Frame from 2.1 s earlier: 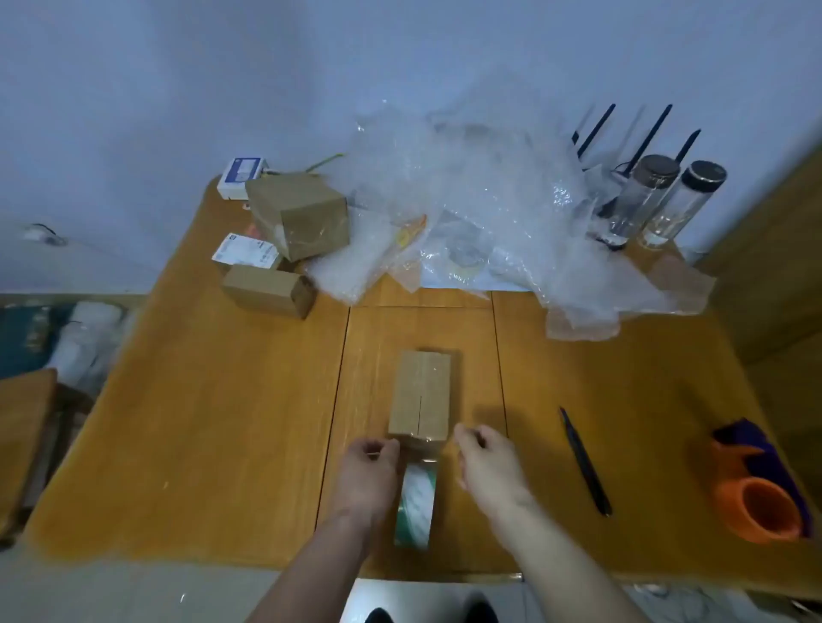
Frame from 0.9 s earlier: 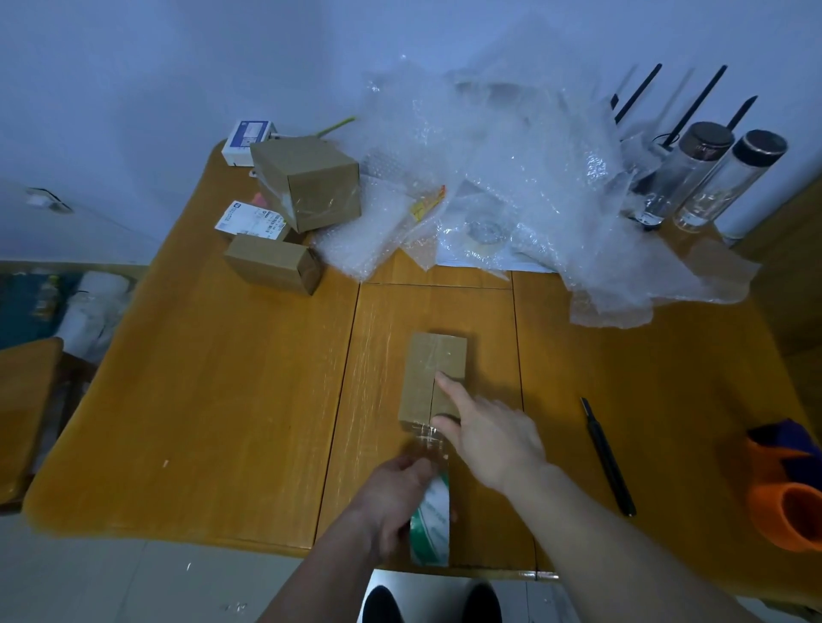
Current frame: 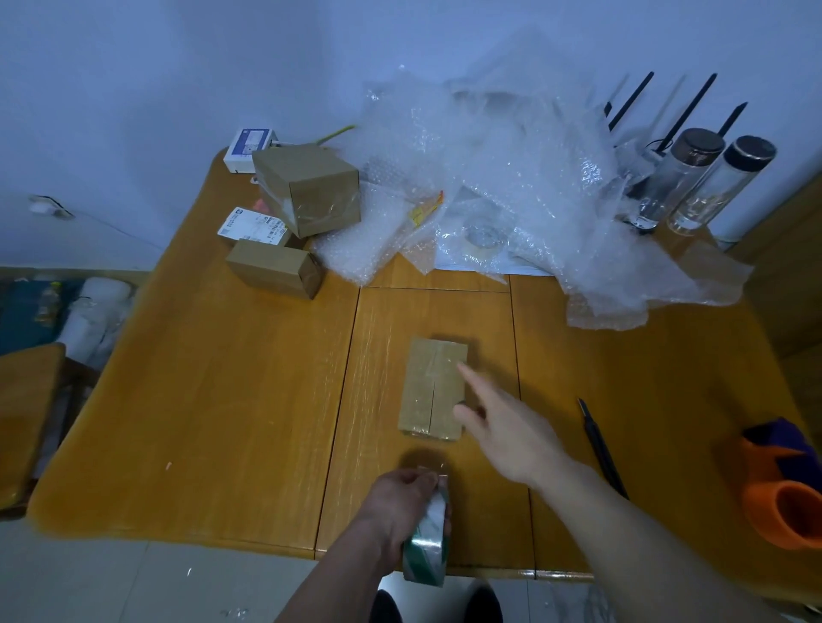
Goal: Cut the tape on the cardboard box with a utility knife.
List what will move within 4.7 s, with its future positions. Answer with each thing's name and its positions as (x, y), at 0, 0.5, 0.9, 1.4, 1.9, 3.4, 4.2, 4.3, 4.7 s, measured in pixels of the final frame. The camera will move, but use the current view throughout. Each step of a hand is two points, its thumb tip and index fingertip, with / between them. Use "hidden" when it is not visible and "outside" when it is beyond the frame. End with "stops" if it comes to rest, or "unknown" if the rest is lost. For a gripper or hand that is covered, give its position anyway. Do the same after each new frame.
roll of transparent tape with green and white core: (428, 534) (431, 529) (433, 535) (431, 534) (430, 535) (407, 580) (406, 595) stops
black utility knife: (604, 453) (607, 452) (496, 430) (451, 443) (442, 448) (449, 406) (432, 417) stops
left hand: (435, 471)/(444, 481) (437, 467)/(448, 475) (437, 472)/(446, 482) (434, 472)/(445, 478) (434, 470)/(441, 478) (407, 508)/(423, 521) (411, 523)/(426, 535) (410, 524)/(425, 535) (404, 533)/(420, 542)
right hand: (459, 404)/(461, 357) (610, 467)/(628, 477) (503, 445)/(501, 437) (473, 429)/(466, 421) (470, 428)/(454, 419) (436, 417)/(457, 420) (415, 439)/(453, 411) (416, 441)/(455, 412) (417, 452)/(457, 415)

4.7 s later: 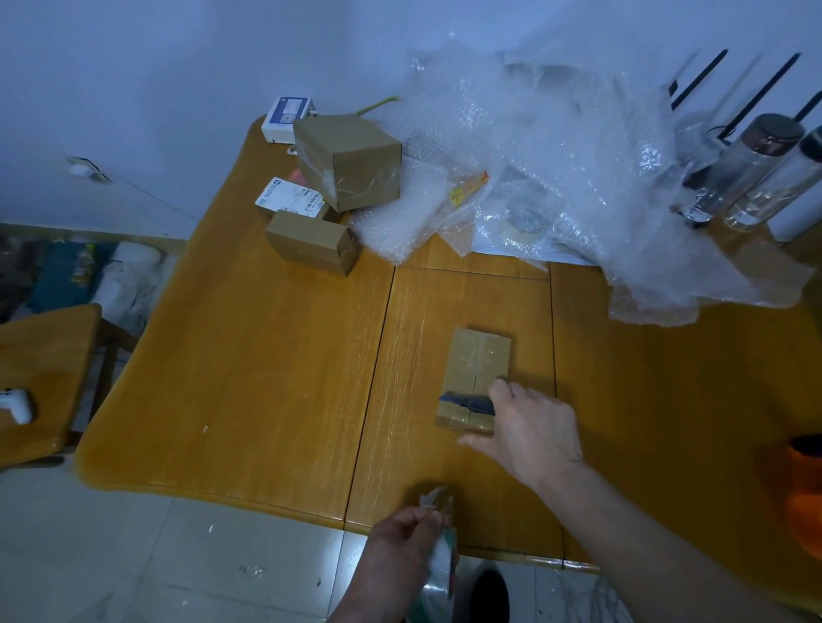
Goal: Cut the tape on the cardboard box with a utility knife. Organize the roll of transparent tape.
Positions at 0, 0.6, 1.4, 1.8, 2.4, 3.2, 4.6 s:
roll of transparent tape with green and white core: (437, 575) (440, 585) (458, 588) (492, 560) (574, 554) (683, 580) hidden
black utility knife: (475, 403) (477, 404) (497, 411) (638, 466) (638, 473) outside hidden
left hand: (438, 513)/(453, 523) (442, 521)/(456, 532) (462, 517)/(479, 533) (493, 489)/(510, 506) (573, 475)/(598, 489) (693, 417)/(726, 457) unknown
right hand: (454, 435)/(494, 401) (458, 430)/(494, 402) (470, 432)/(502, 412) (630, 478)/(629, 477) (623, 497)/(638, 478) (749, 381)/(718, 366) unknown

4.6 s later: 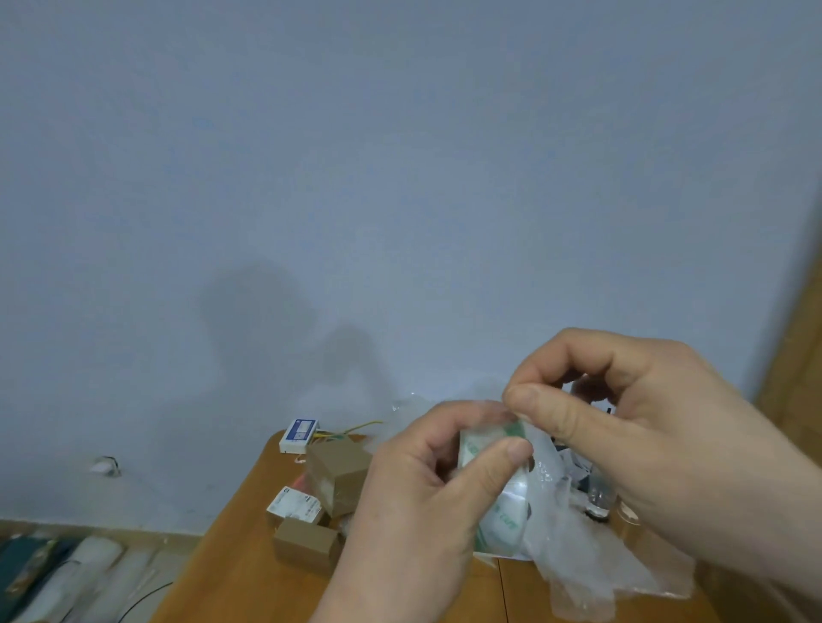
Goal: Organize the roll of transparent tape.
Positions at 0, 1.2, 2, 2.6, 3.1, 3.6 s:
roll of transparent tape with green and white core: (497, 492) (466, 393) hidden hidden (557, 570) (589, 617)
left hand: (539, 447)/(526, 427) (536, 428)/(552, 410) unknown
right hand: (503, 399)/(494, 398) (518, 463)/(535, 421) unknown

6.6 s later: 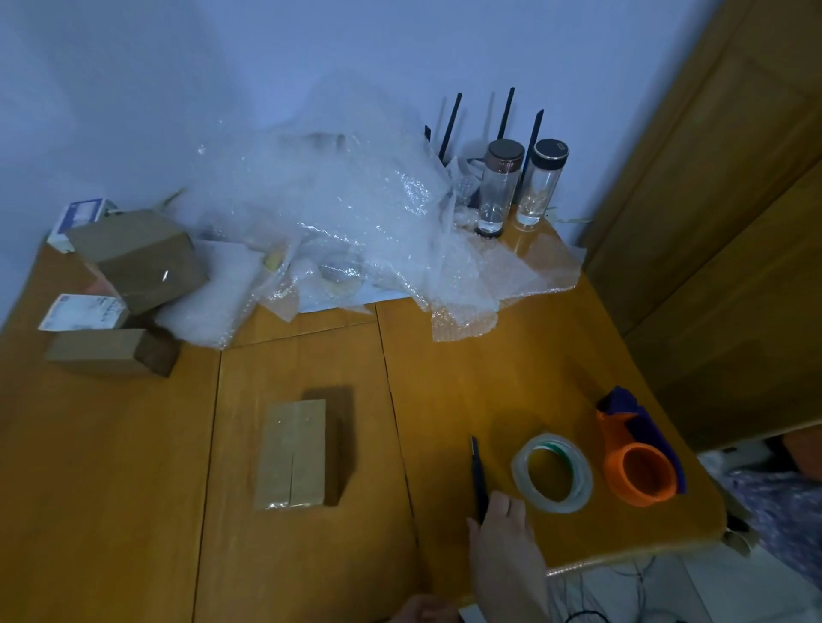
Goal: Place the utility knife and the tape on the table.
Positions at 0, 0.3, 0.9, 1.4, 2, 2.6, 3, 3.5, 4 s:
black utility knife: hidden hidden (448, 425) (450, 421) (439, 457) (456, 473) (435, 478) stops

